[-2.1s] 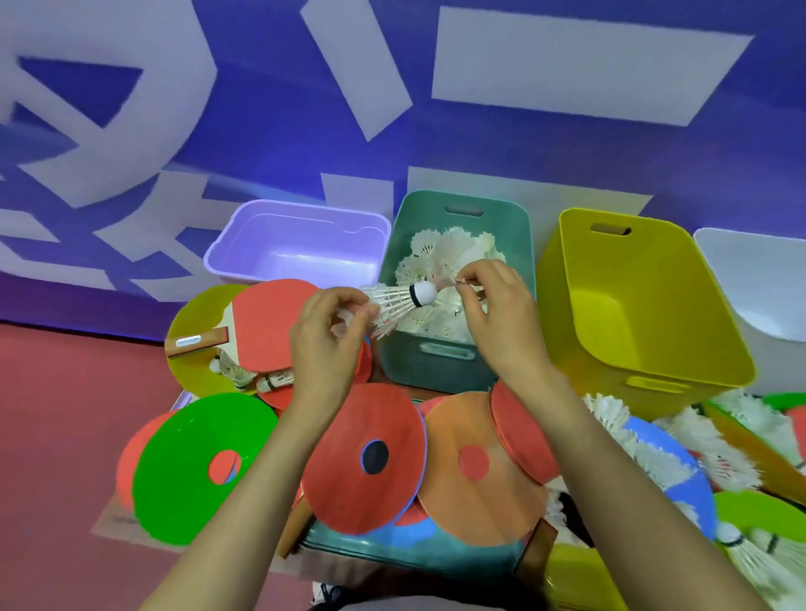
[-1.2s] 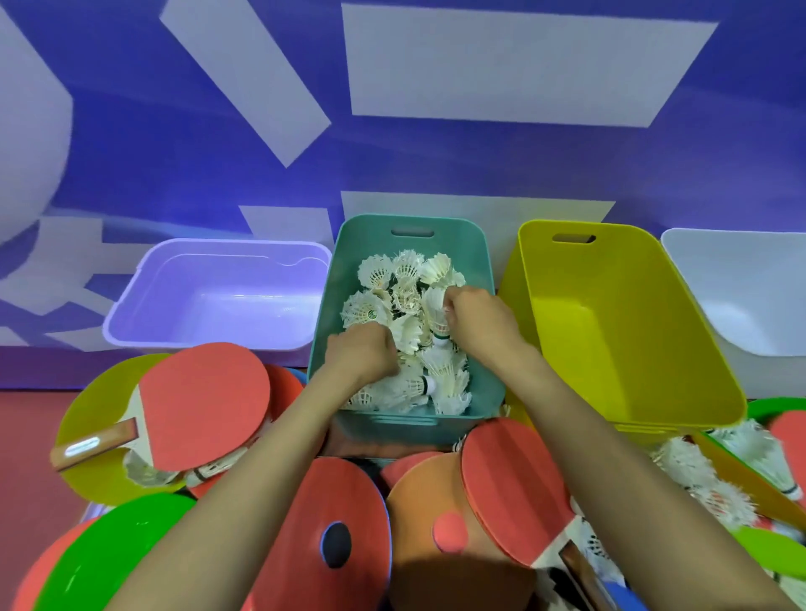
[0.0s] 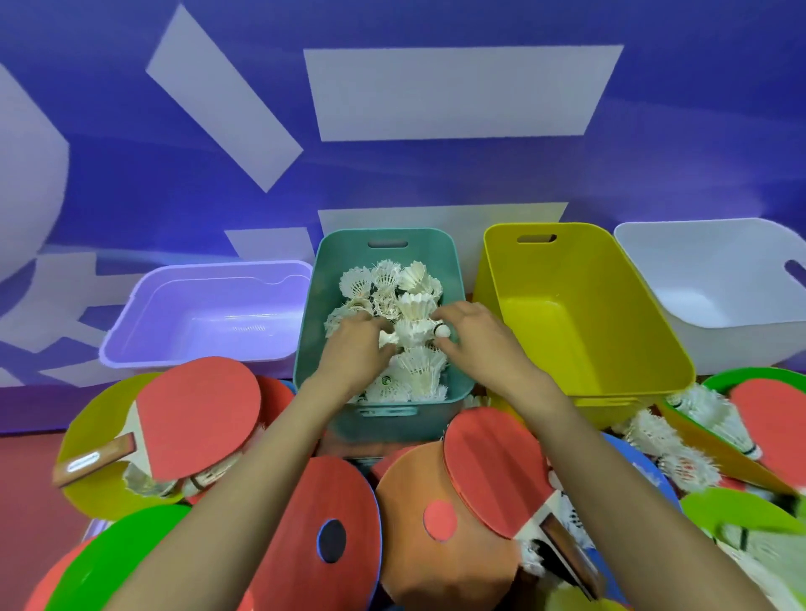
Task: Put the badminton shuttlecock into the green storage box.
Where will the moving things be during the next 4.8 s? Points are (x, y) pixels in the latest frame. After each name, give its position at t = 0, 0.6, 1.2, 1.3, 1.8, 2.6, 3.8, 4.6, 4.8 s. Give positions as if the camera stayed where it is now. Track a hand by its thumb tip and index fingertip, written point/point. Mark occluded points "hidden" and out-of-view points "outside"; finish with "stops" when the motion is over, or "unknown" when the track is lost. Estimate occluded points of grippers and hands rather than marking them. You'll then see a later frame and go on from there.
white feather shuttlecock: hidden (574, 450) (579, 448) (574, 446) (560, 412) (344, 269) (354, 285) stops
white feather shuttlecock: hidden (611, 478) (627, 486) (629, 480) (613, 412) (413, 266) stops
left hand: (396, 343)/(389, 327) (560, 469)/(561, 442) (576, 460)/(581, 410) (578, 445)/(578, 411) (560, 414)/(550, 407) (349, 273)/(343, 275) (380, 323)/(382, 296) (561, 505)/(560, 477) (584, 497)/(579, 464)
right hand: (435, 336)/(432, 311) (611, 459)/(609, 427) (642, 487)/(619, 434) (649, 483)/(622, 438) (621, 431)/(608, 422) (424, 269)/(414, 266) (432, 309)/(418, 279) (605, 489)/(595, 451) (619, 508)/(607, 478)

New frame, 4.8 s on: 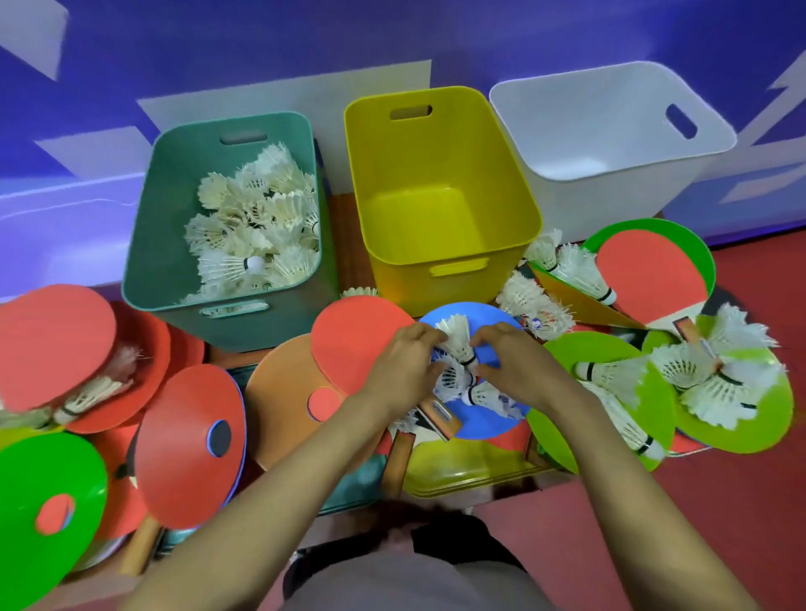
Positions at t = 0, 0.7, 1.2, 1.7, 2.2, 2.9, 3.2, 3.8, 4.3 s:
white feather shuttlecock: (450, 380) (460, 343) (352, 327) (187, 254) (256, 285) hidden hidden hidden hidden
white feather shuttlecock: (456, 340) (460, 305) (406, 279) (274, 207) (297, 268) stops
white feather shuttlecock: (491, 398) (491, 398) (491, 398) (491, 398) (491, 398) (491, 398) (491, 398) (495, 348) (526, 338)
left hand: (444, 358)/(444, 331) (443, 327)/(446, 324) (333, 304)/(334, 296) (153, 244)/(166, 234) (236, 279)/(250, 269) (225, 237)/(225, 216) (326, 274)/(335, 256) (478, 364)/(479, 342) (497, 356)/(494, 358)
right hand: (477, 362)/(470, 339) (478, 312)/(474, 308) (425, 291)/(419, 288) (285, 228)/(288, 227) (304, 241)/(295, 250) (297, 219)/(282, 188) (381, 239)/(377, 211) (549, 353)/(532, 323) (551, 337)/(542, 314)

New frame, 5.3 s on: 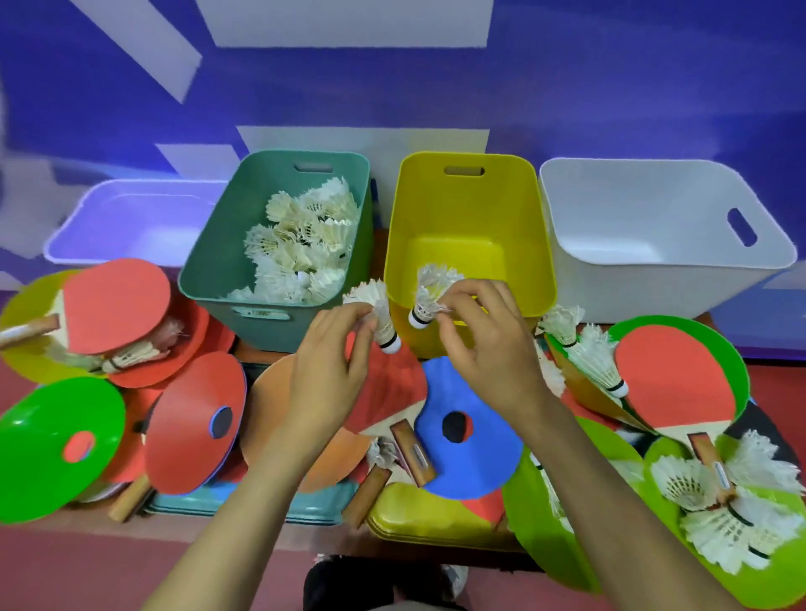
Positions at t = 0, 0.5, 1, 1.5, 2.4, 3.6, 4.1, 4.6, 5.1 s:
white feather shuttlecock: (374, 312) (245, 226) (253, 179) (264, 188) (276, 204) stops
white feather shuttlecock: (432, 294) (310, 215) (311, 164) (323, 188) (331, 191) stops
white feather shuttlecock: (549, 477) (549, 477) (549, 477) (549, 477) (549, 477) (549, 477) (555, 453) (486, 378) (396, 332)
white feather shuttlecock: hidden hidden hidden hidden hidden (601, 471) (607, 439) (540, 351) (443, 302)
left hand: (369, 322)/(370, 315) (244, 236)/(247, 235) (246, 193)/(258, 182) (263, 198)/(274, 186) (317, 256)/(322, 229) (538, 488)/(556, 470) (563, 468)/(575, 428) (506, 403)/(492, 381) (413, 344)/(386, 337)
right hand: (449, 309)/(446, 305) (318, 224)/(323, 224) (313, 165)/(318, 170) (339, 194)/(331, 198) (353, 241)/(350, 212) (623, 470)/(581, 440) (625, 421)/(606, 415) (567, 332)/(550, 328) (466, 276)/(453, 278)

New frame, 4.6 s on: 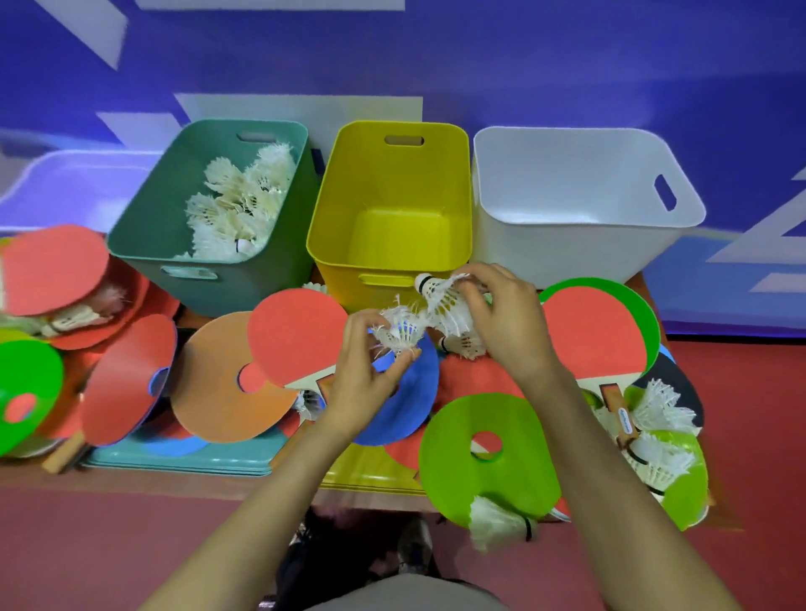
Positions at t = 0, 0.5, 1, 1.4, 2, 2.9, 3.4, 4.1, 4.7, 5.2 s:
white feather shuttlecock: (401, 330) (296, 281) (167, 195) (188, 157) (214, 161) (214, 174) stops
white feather shuttlecock: (442, 300) (348, 252) (243, 208) (244, 173) (243, 160) (248, 168) stops
white feather shuttlecock: hidden hidden hidden hidden hidden hidden hidden hidden (479, 322) (472, 304)
left hand: (412, 350)/(393, 327) (315, 291)/(286, 283) (170, 206)/(174, 211) (188, 168)/(194, 173) (199, 176)/(203, 154) (215, 195)/(238, 173) (212, 183)/(219, 168) (364, 282)/(366, 270) (452, 329)/(474, 323) (449, 316)/(451, 311)
right hand: (463, 279)/(451, 278) (365, 226)/(355, 229) (246, 184)/(242, 188) (252, 149)/(256, 156) (253, 139)/(254, 127) (259, 165)/(259, 156) (223, 153)/(223, 134) (409, 266)/(404, 245) (503, 295)/(496, 266) (504, 280)/(507, 281)

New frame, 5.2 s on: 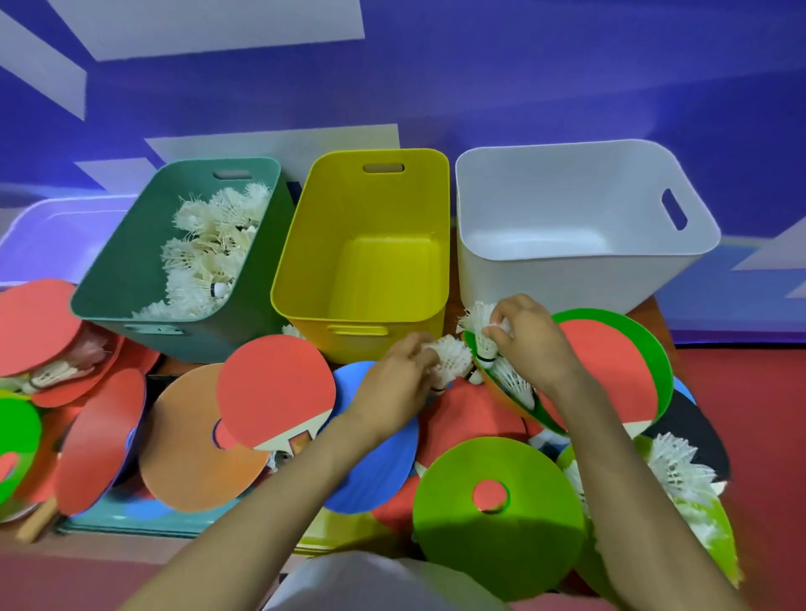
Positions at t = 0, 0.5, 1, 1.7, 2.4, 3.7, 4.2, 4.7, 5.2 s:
white feather shuttlecock: (448, 360) (336, 295) (142, 236) (174, 228) (184, 246) (179, 256) stops
white feather shuttlecock: (482, 326) (398, 265) (195, 216) (226, 243) (234, 252) stops
white feather shuttlecock: hidden hidden hidden hidden hidden hidden (514, 342) (506, 333) (501, 312)
left hand: (429, 367)/(432, 360) (323, 319)/(318, 317) (137, 259)/(136, 255) (170, 230)/(168, 231) (160, 256)/(178, 258) (381, 317)/(387, 289) (470, 367)/(484, 348) (478, 346)/(483, 322) (484, 320)/(481, 316)
right hand: (489, 325)/(493, 324) (398, 276)/(406, 278) (199, 226)/(209, 230) (233, 241)/(232, 250) (251, 242)/(242, 248) (436, 304)/(436, 276) (511, 349)/(504, 322) (525, 335)/(513, 306) (519, 314)/(510, 298)

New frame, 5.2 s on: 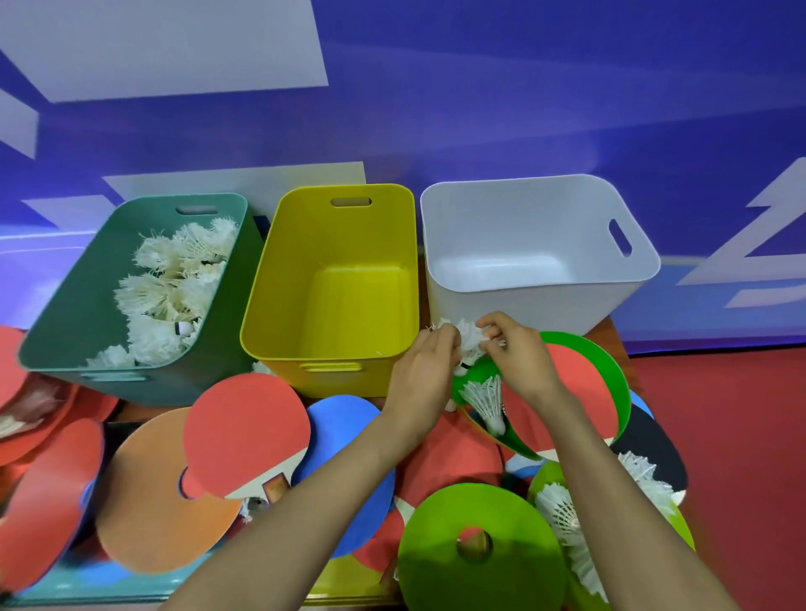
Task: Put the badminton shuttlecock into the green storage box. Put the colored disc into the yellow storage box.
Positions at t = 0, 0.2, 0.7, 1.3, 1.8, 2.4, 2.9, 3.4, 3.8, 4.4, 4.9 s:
white feather shuttlecock: (451, 343) (448, 332) (271, 285) (86, 252) (151, 261) (180, 296) stops
white feather shuttlecock: (470, 340) (468, 327) (349, 275) (165, 240) (202, 267) (204, 281) (215, 268) stops
orange plastic disc: (178, 486) (178, 486) (178, 486) (178, 486) (178, 486) (178, 486) (178, 486) (178, 486) (178, 486) (178, 486) (163, 494)
left hand: (454, 351)/(451, 347) (459, 352)/(452, 352) (264, 302)/(259, 301) (77, 267)/(78, 265) (135, 257)/(143, 256) (165, 296)/(174, 282) (103, 345)/(110, 330) (211, 472)/(197, 434) (216, 488)/(200, 443) (212, 472)/(201, 432) (172, 457)/(178, 433)
right hand: (487, 341)/(478, 326) (488, 334)/(470, 317) (372, 269)/(361, 260) (181, 243)/(172, 239) (198, 252)/(191, 256) (209, 262)/(193, 251) (174, 309)/(167, 280) (261, 466)/(282, 411) (271, 502)/(291, 446) (358, 429)/(361, 397) (337, 401)/(342, 392)

